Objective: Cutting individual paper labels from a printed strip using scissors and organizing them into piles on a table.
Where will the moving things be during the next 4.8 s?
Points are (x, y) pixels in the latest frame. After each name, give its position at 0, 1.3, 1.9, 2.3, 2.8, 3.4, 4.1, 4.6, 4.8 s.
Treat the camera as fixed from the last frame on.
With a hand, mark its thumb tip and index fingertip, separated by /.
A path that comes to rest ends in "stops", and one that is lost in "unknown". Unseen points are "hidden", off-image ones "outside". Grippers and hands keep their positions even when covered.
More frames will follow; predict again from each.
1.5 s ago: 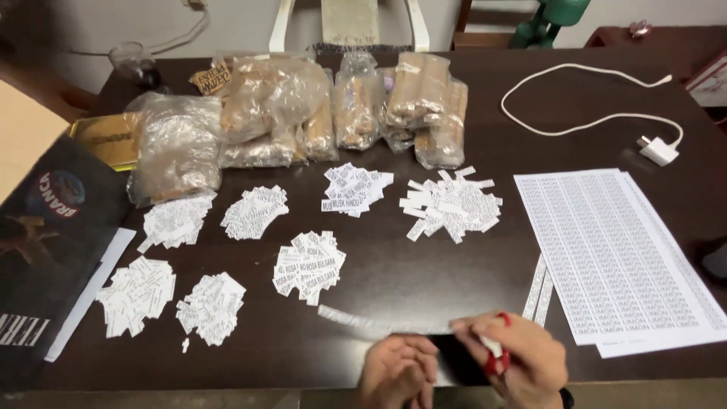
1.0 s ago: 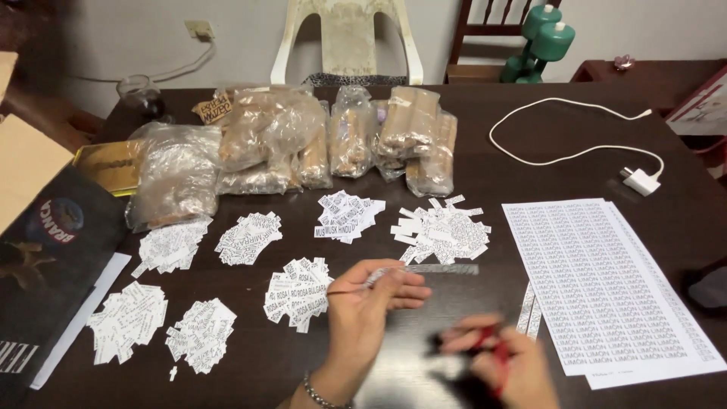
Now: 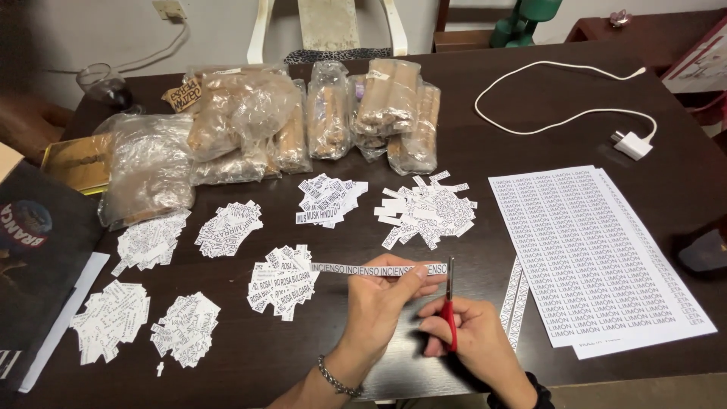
red-handled scissors: (449, 309) (440, 312) (481, 290) (464, 307) (436, 314) (484, 288) (432, 314) (434, 310) (454, 321)
INCIENSO paper label strip: (381, 270) (405, 274) (398, 284) (396, 257) (417, 277) (416, 287) (434, 277) (427, 275) (418, 269)
left hand: (427, 269)/(423, 271) (420, 272)/(418, 276) (426, 283)/(439, 282) (391, 257)/(395, 253) (415, 274)/(415, 281) (427, 286)/(434, 279) (414, 277)/(414, 282) (411, 275)/(410, 285) (417, 273)/(408, 292)
right hand: (421, 320)/(420, 321) (414, 327)/(409, 310) (435, 294)/(443, 270) (434, 310)/(421, 314) (410, 331)/(405, 319) (440, 287)/(449, 269) (405, 328)/(402, 317) (409, 324)/(405, 328) (439, 333)/(422, 337)

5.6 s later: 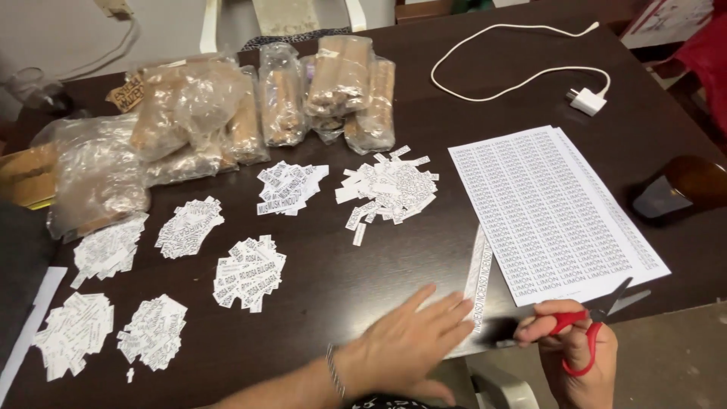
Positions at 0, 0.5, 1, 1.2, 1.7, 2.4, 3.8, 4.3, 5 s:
red-handled scissors: (591, 320) (421, 380) (413, 372) (387, 382) (407, 314) (409, 295) (393, 294) (433, 268) (387, 299)
INCIENSO paper label strip: (473, 268) (357, 384) (344, 361) (291, 351) (323, 260) (350, 264) (348, 268) (346, 276) (362, 264)
left hand: (454, 408)/(472, 323) (370, 372)/(375, 374) (323, 380)/(359, 348) (364, 330)/(373, 355) (349, 253)/(354, 252) (380, 261)/(370, 266) (370, 261)/(374, 263) (375, 271)/(380, 274) (372, 261)/(372, 272)
right hand: (577, 325)/(537, 310) (388, 380)/(384, 362) (374, 367)/(381, 359) (374, 379)/(364, 361) (380, 344)/(375, 315) (382, 315)/(380, 300) (368, 313)/(363, 305) (393, 270)/(395, 281) (362, 321)/(357, 315)

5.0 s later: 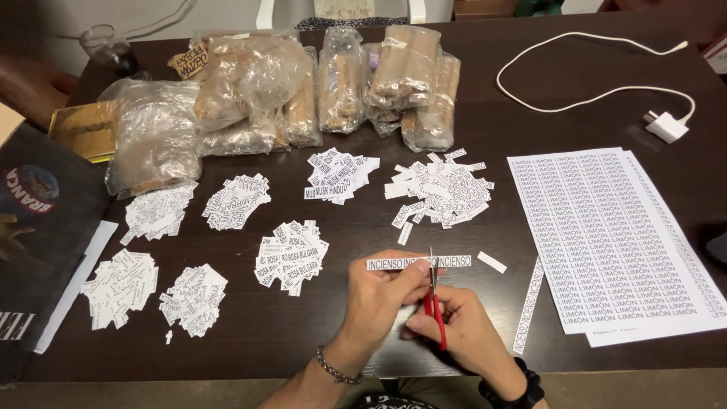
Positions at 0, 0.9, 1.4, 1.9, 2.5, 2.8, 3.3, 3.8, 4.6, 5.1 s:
red-handled scissors: (433, 301) (485, 277) (494, 273) (438, 301) (444, 295) (527, 319) (645, 347) (514, 384) (478, 383) (456, 316)
INCIENSO paper label strip: (418, 262) (409, 267) (415, 268) (436, 250) (418, 254) (434, 274) hidden hidden hidden hidden
INCIENSO paper label strip: (528, 307) (528, 307) (528, 307) (528, 307) (528, 307) (528, 307) (528, 307) (513, 357) (371, 337) (398, 276)
left hand: (428, 262)/(426, 272) (434, 267)/(445, 258) (433, 270)/(438, 258) (423, 255)/(427, 262) (423, 257)/(421, 275) (453, 305)/(404, 315) (522, 330)/(519, 245) (473, 369)/(482, 377) (428, 326)/(421, 352) (435, 270)/(439, 265)
right hand: (405, 320)/(399, 312) (437, 272)/(438, 287) (450, 270)/(461, 248) (408, 323)/(405, 304) (421, 308)/(413, 310) (510, 310)/(482, 317) (652, 370)/(576, 331) (475, 394)/(470, 348) (453, 370)/(446, 353) (425, 338)/(423, 313)

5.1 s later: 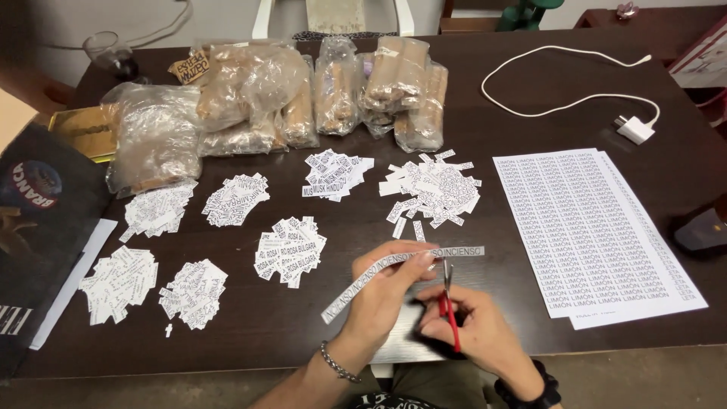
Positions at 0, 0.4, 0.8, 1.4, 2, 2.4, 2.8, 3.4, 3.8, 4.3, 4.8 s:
red-handled scissors: (449, 304) (444, 291) (441, 289) (508, 267) (434, 292) (438, 296) (486, 270) (431, 294) (436, 293) (491, 265) (429, 294)
INCIENSO paper label strip: (395, 259) (396, 261) (395, 258) (397, 254) (403, 255) (388, 255) (398, 268) (414, 256) (401, 256) (410, 252) (426, 256)
left hand: (429, 256)/(432, 252) (433, 257)/(431, 262) (432, 257)/(430, 260) (412, 258)/(417, 247) (421, 257)/(421, 264) (422, 257)/(424, 279) (423, 269)/(427, 259) (415, 257)/(420, 265) (417, 256)/(425, 276) (399, 258)/(404, 251) (413, 258)/(417, 263)
right hand: (420, 326)/(417, 303) (418, 307)/(411, 293) (416, 301)/(413, 296) (467, 260)/(478, 247) (409, 305)/(402, 296) (414, 299)/(410, 302) (446, 269)/(455, 254) (406, 307)/(402, 300) (411, 298)/(408, 302) (455, 263)/(452, 252) (402, 307)/(398, 305)

